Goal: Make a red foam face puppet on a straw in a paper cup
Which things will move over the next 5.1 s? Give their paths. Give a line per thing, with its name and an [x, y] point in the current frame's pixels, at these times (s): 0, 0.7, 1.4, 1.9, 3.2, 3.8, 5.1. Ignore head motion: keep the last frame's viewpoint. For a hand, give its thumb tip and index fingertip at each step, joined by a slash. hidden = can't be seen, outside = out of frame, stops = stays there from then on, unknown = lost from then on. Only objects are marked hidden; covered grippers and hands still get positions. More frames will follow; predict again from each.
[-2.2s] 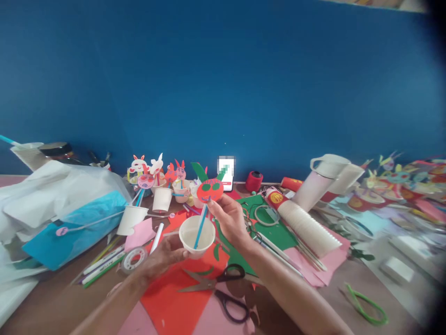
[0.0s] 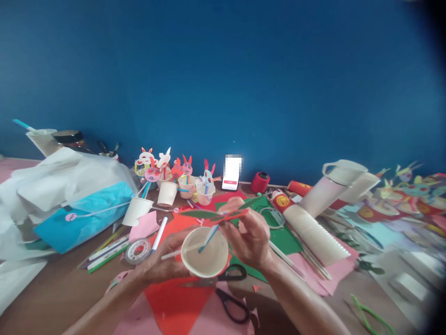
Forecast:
red foam face puppet on blue straw: [222, 219] [210, 214] [215, 194] [213, 194] [224, 182] [217, 186] [215, 190]
white paper cup: [205, 253] [201, 242] [202, 233] [205, 233] [204, 235] [204, 235] [206, 240]
left hand: [195, 270]/[204, 232] [195, 256]/[207, 236] [194, 241]/[206, 226] [198, 242]/[208, 225] [195, 241]/[207, 227] [196, 241]/[207, 228] [198, 247]/[212, 237]
right hand: [221, 223]/[217, 219] [214, 222]/[207, 216] [218, 203]/[212, 201] [216, 204]/[211, 204] [234, 190]/[235, 191] [226, 194]/[226, 196] [225, 197]/[228, 198]

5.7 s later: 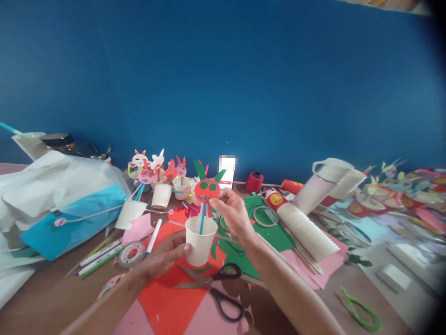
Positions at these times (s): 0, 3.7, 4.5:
red foam face puppet on blue straw: [207, 192] [197, 201] [197, 201]
left hand: [192, 246]/[205, 233] [158, 214]/[146, 221] [171, 208]/[172, 202]
right hand: [211, 200]/[217, 200] [201, 208]/[207, 202] [200, 208]/[206, 203]

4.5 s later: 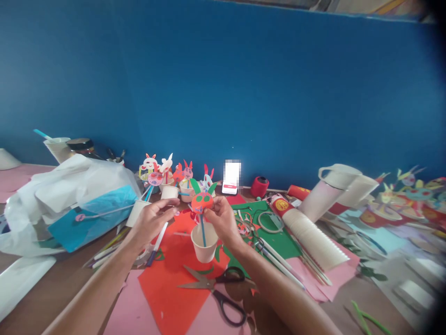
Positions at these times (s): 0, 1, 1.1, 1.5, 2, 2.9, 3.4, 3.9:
red foam face puppet on blue straw: [202, 202] [210, 203] [212, 203] [216, 204] [216, 205] [203, 197] [192, 186] [192, 188]
white paper cup: [204, 243] [208, 240] [209, 240] [212, 241] [215, 246] [207, 240] [197, 220] [194, 217]
left hand: [178, 208]/[179, 203] [211, 213]/[212, 215] [213, 214]/[214, 217] [213, 218]/[216, 219] [218, 216]/[215, 222] [209, 203]/[209, 208] [197, 196]/[197, 196] [196, 198]/[199, 193]
right hand: [205, 209]/[211, 204] [214, 210]/[215, 208] [216, 209]/[216, 208] [221, 208]/[224, 210] [221, 210]/[225, 212] [221, 199]/[220, 207] [214, 216]/[218, 222] [209, 221]/[213, 226]

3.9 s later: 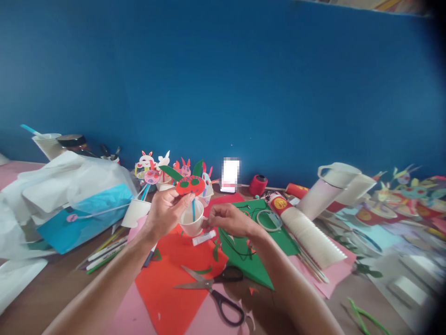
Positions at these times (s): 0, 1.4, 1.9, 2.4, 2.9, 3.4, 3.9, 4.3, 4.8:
red foam face puppet on blue straw: [190, 187] [221, 225] [220, 222] [217, 212] [183, 181] [185, 184] [186, 185] [187, 187] [188, 190]
white paper cup: [192, 218] [208, 260] [216, 263] [217, 256] [197, 222] [195, 225] [193, 227] stops
left hand: [195, 197]/[198, 193] [223, 234]/[234, 229] [222, 233]/[231, 227] [218, 222]/[221, 225] [190, 190]/[187, 195] [191, 192]/[188, 198] [193, 193]/[189, 199] [192, 195]/[189, 203] [189, 198]/[187, 206]
right hand: [207, 222]/[211, 226] [200, 225]/[195, 231] unknown

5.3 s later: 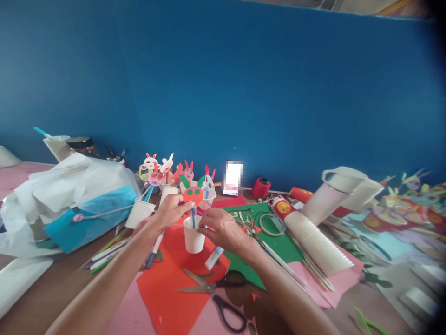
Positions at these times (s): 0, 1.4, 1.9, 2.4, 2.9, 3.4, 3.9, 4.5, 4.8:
red foam face puppet on blue straw: [193, 196] [187, 205] [191, 202] [191, 198] [189, 195] [195, 200] [204, 205] [206, 205] [208, 206]
white paper cup: [194, 234] [186, 228] [185, 235] [187, 232] [188, 231] [193, 235] [202, 245] stops
left hand: [196, 203]/[192, 211] [180, 215]/[186, 213] [188, 210]/[181, 221] [190, 207]/[184, 218] [190, 204]/[184, 214] [196, 207]/[192, 214] [207, 216]/[203, 219] [206, 216]/[207, 219] [207, 216]/[208, 219]
right hand: [200, 228]/[202, 229] [199, 235]/[197, 238] [203, 232]/[197, 238] [204, 228]/[198, 228] [217, 214]/[209, 207] [213, 207]/[208, 208] [208, 216]/[205, 216] [209, 216]/[208, 219] [209, 214]/[211, 220]

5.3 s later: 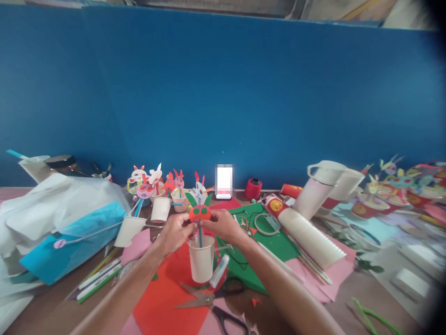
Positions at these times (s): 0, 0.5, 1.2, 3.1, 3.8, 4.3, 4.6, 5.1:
red foam face puppet on blue straw: [200, 215] [207, 209] [223, 200] [213, 201] [205, 208] [202, 206] [186, 196] [177, 193]
white paper cup: [201, 260] [205, 250] [214, 227] [215, 243] [211, 265] [210, 260] [197, 242] [188, 237]
left hand: [200, 224]/[201, 225] [197, 221]/[195, 203] [202, 218]/[203, 220] unknown
right hand: [201, 223]/[203, 226] [207, 218]/[205, 220] [221, 208]/[212, 199] [214, 210]/[209, 208] [206, 218]/[205, 211] [205, 213]/[206, 209] [210, 220]/[212, 218] [202, 238]/[206, 237]

